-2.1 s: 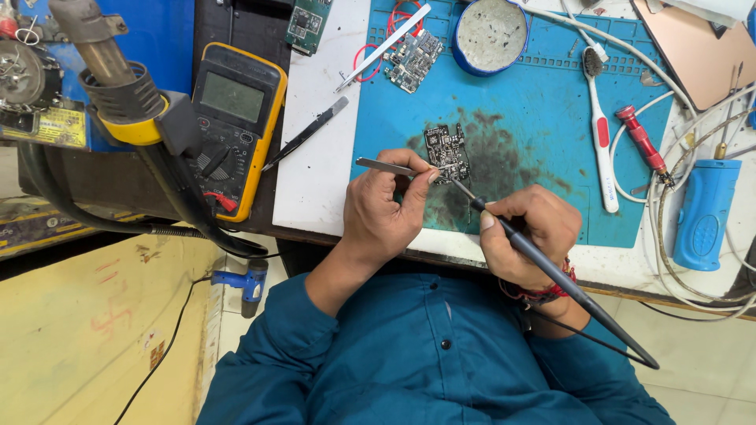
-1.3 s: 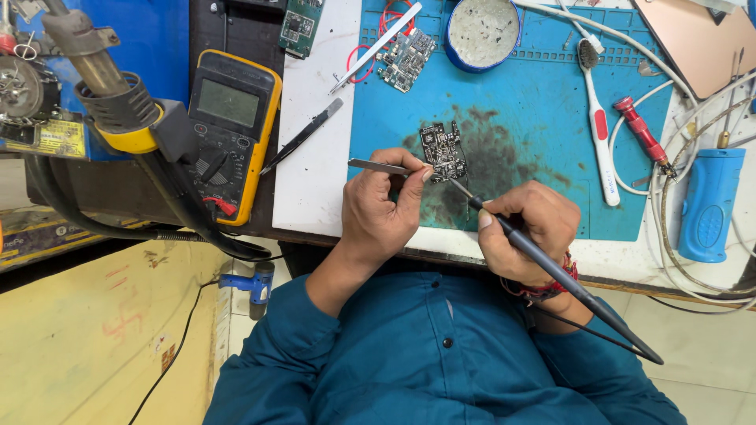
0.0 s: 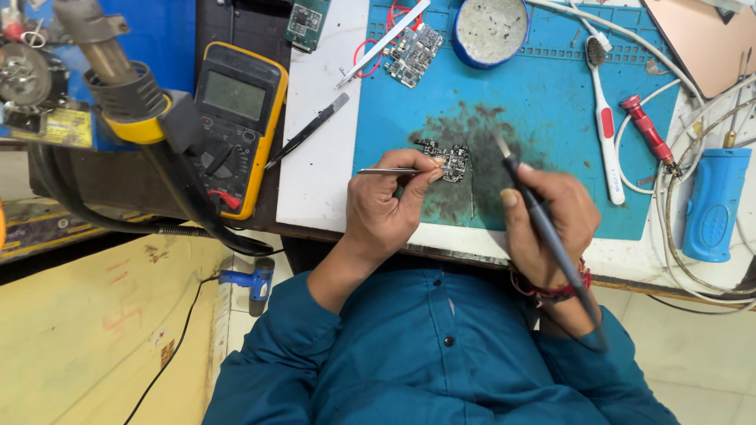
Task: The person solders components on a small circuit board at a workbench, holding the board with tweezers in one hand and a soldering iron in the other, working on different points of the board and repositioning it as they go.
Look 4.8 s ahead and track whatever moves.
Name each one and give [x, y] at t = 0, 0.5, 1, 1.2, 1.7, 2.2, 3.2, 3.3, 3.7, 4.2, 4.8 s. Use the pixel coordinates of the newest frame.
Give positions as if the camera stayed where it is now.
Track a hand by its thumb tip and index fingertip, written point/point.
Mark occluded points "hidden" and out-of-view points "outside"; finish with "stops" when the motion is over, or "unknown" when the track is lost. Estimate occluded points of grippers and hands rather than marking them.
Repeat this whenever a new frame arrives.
silver metal tweezers: [399, 171] [412, 180] [410, 177] [410, 177] [408, 176] [408, 175] [405, 174] [404, 173] [401, 171] [402, 166] [391, 161]
dark grey soldering iron: [541, 222] [545, 238] [544, 240] [543, 239] [541, 240] [541, 242] [539, 240] [537, 241] [534, 240] [535, 240] [531, 217]
right hand: [508, 188]/[526, 173] [503, 198]/[510, 200] [498, 200]/[508, 203] [499, 199]/[509, 203] [500, 201]/[507, 204] [498, 203]/[504, 205] [497, 202]/[504, 202] [497, 203]/[503, 203] [494, 203]/[500, 203] [492, 200]/[497, 197] [499, 179]/[520, 169]

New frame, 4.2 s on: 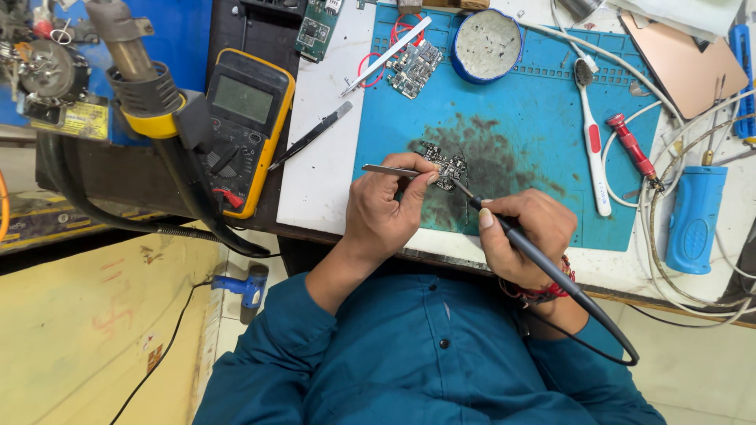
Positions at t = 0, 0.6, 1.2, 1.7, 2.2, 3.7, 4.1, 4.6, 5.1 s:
dark grey soldering iron: [526, 247] [522, 225] [539, 231] [538, 233] stops
right hand: [485, 208]/[491, 205] [492, 188]/[512, 178] [491, 196]/[498, 196] [489, 196]/[497, 198] stops

